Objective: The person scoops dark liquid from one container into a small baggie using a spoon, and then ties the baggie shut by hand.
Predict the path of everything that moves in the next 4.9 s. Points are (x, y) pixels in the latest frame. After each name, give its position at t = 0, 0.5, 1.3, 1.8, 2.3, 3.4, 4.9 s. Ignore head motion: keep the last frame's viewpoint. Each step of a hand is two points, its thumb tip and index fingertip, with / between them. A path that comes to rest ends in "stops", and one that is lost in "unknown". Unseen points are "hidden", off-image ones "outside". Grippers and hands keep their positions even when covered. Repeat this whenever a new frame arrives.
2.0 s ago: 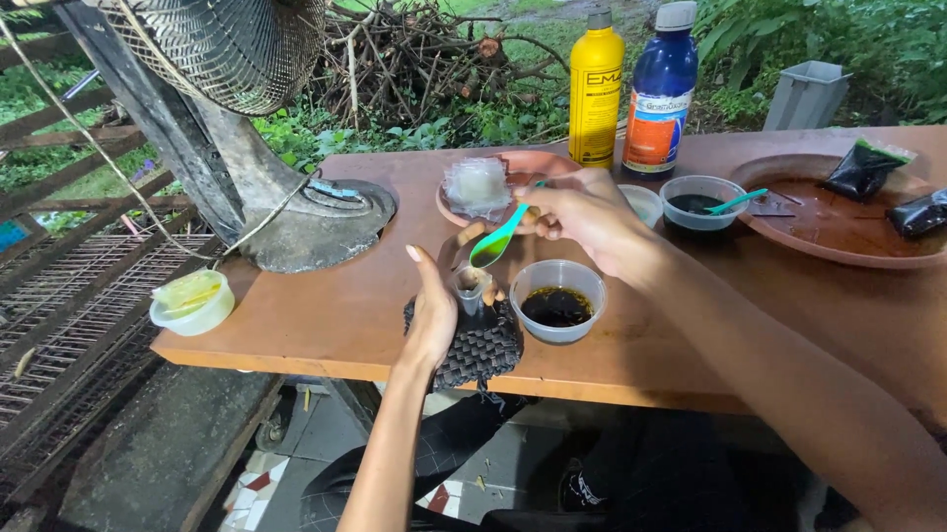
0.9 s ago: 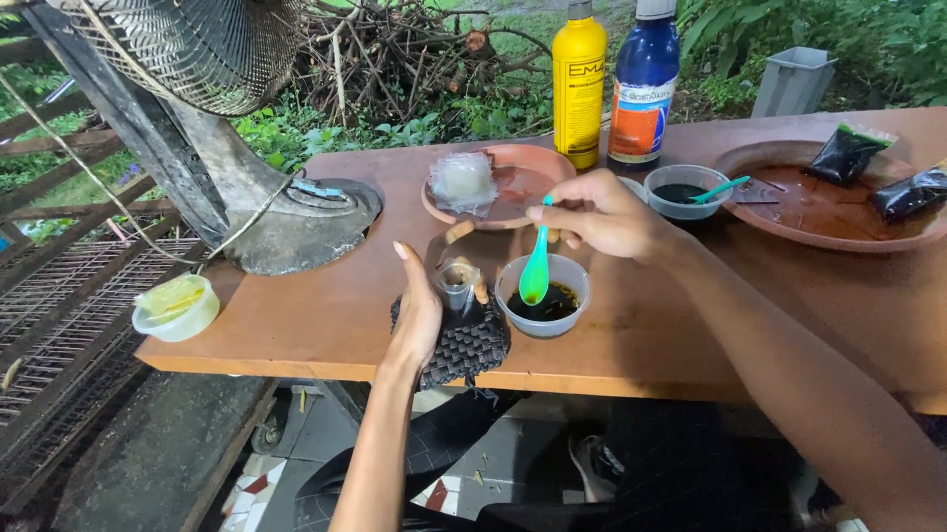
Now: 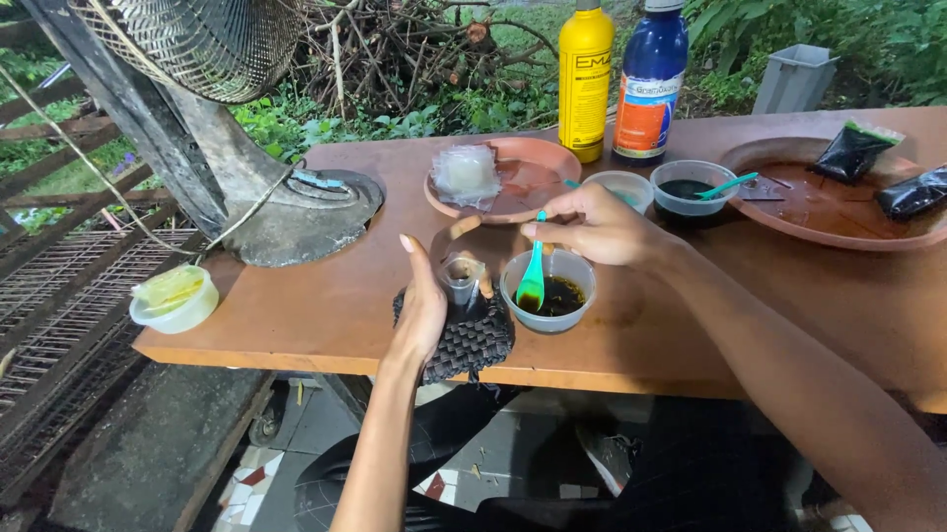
teal plastic spoon: (534, 272) (541, 239) (471, 239) (543, 240) (549, 274) (552, 250) (492, 214)
left hand: (408, 225)/(446, 242) (407, 227)/(444, 242) (400, 220)/(453, 211) (406, 214)/(438, 237) (408, 208)/(444, 226) (412, 209)/(447, 225) (407, 224)/(453, 225)
right hand: (537, 233)/(533, 235) (544, 200)/(548, 212) (468, 202)/(471, 207) (554, 189)/(555, 204) (538, 230)/(546, 249) (542, 209)/(550, 219) (510, 158)/(510, 172)

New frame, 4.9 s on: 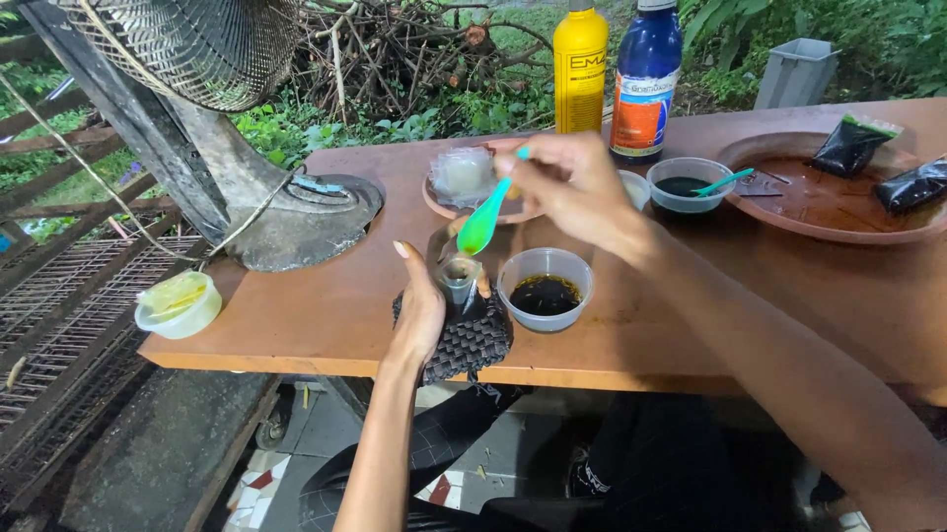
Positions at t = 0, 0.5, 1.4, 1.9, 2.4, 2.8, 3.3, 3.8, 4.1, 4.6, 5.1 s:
teal plastic spoon: (487, 214) (537, 267) (542, 276) (541, 254) (538, 241) (509, 220) (467, 244) (512, 197) (545, 184) (534, 220) (530, 228)
left hand: (402, 225)/(450, 226) (401, 232)/(443, 248) (402, 231)/(446, 247) (403, 229)/(446, 247) (401, 236)/(445, 241) (395, 239)/(443, 234) (399, 212)/(457, 206) (417, 220)/(439, 248) (504, 285)/(487, 264) (500, 277)/(480, 263) (491, 270)/(487, 256)
right hand: (504, 159)/(504, 173) (540, 217)/(538, 235) (537, 235)/(532, 246) (533, 213)/(535, 223) (539, 197)/(545, 208) (521, 172)/(523, 185) (466, 201)/(462, 211) (537, 144)/(531, 164) (580, 132)/(569, 146) (551, 167)/(549, 188) (545, 175)/(542, 194)

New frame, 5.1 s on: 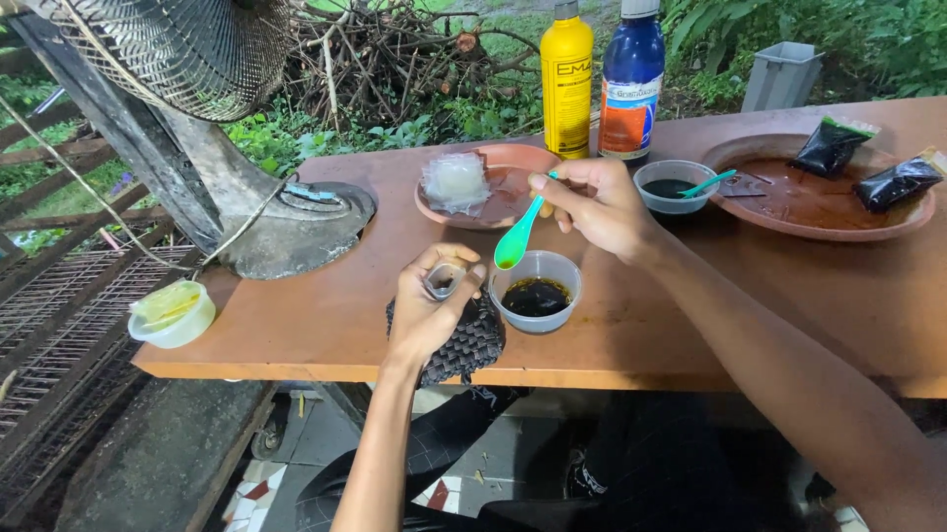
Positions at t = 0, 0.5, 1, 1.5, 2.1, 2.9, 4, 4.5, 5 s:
teal plastic spoon: (521, 231) (522, 231) (522, 235) (523, 237) (523, 237) (526, 245) (532, 279) (537, 243) (493, 227)
left hand: (482, 273)/(479, 259) (473, 274)/(454, 221) (472, 285)/(450, 224) (485, 277)/(444, 235) (485, 272)/(477, 276) (470, 269)/(478, 276) (480, 282)/(482, 267) stops
right hand: (534, 179)/(531, 198) (535, 179)/(531, 195) (536, 188)/(533, 201) (532, 189)/(529, 201) (535, 192)/(530, 202) (538, 196)/(533, 209) (528, 233)/(526, 245) (536, 196)/(547, 209) (501, 173)/(506, 188)

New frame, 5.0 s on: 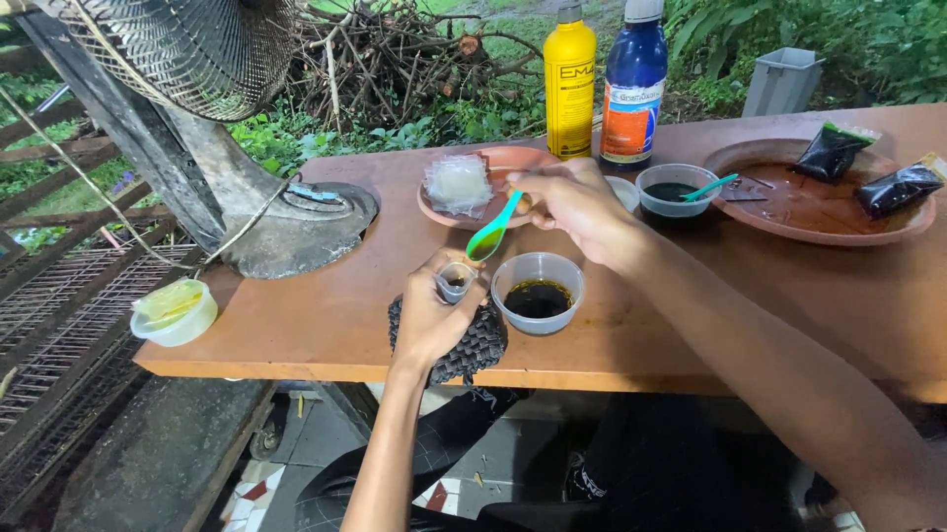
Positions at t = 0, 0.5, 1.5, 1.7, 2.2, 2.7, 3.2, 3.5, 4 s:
teal plastic spoon: (496, 229) (468, 242) (545, 279) (545, 280) (550, 264) (546, 247) stops
right hand: (504, 176)/(509, 191) (478, 207)/(470, 215) (536, 224)/(527, 238) (535, 227)/(526, 240) (545, 211)/(542, 224) (544, 195)/(554, 209) stops

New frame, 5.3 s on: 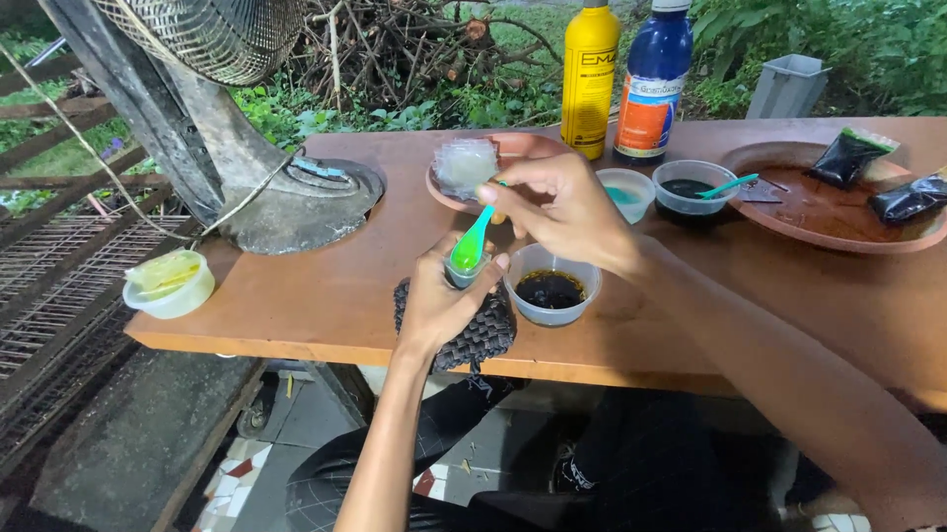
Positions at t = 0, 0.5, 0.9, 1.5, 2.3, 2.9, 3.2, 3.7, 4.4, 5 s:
teal plastic spoon: (473, 238) (564, 216) (548, 262) (533, 285) stops
left hand: (501, 264)/(491, 258) (500, 265)/(493, 254) (489, 250)/(486, 247) (453, 229)/(454, 216) (381, 220)/(426, 198) (439, 265)/(409, 225) (436, 267)/(405, 228) (425, 265)/(388, 226) (434, 272)/(398, 226) (434, 273)/(392, 226)
right hand: (482, 195)/(477, 208) (588, 153)/(586, 183) (547, 212)/(557, 230) (508, 246)/(504, 217) (473, 271)/(468, 242) (483, 260)/(476, 245) (480, 261)/(474, 248) (477, 267)/(468, 246) (477, 262)/(469, 251) (484, 267)/(471, 253)

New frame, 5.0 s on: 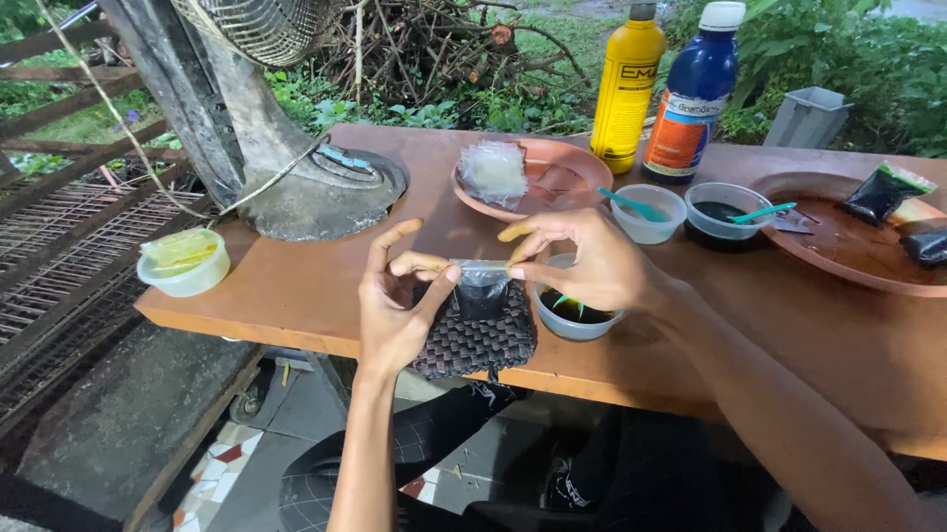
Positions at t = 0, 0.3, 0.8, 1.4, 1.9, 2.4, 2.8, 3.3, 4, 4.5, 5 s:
teal plastic spoon: (571, 301) (571, 301) (571, 301) (571, 301) (571, 301) (571, 301) (571, 301) (571, 301) (571, 301) (571, 301) (585, 284)
left hand: (461, 274)/(423, 222) (460, 275)/(424, 223) (461, 274)/(424, 225) (452, 266)/(425, 229) (461, 273)/(437, 234) (415, 227)/(468, 222) (420, 212)/(497, 208) (414, 219)/(498, 223) (436, 208)/(486, 205) (434, 202)/(480, 205) (424, 220)/(503, 225)
right hand: (513, 272)/(501, 257) (515, 273)/(502, 254) (514, 272)/(502, 251) (508, 258)/(498, 245) (500, 263)/(495, 256) (502, 264)/(494, 251) (504, 260)/(497, 249) (510, 264)/(494, 246) (490, 285)/(493, 272) (526, 238)/(523, 201) (580, 250)/(592, 242)

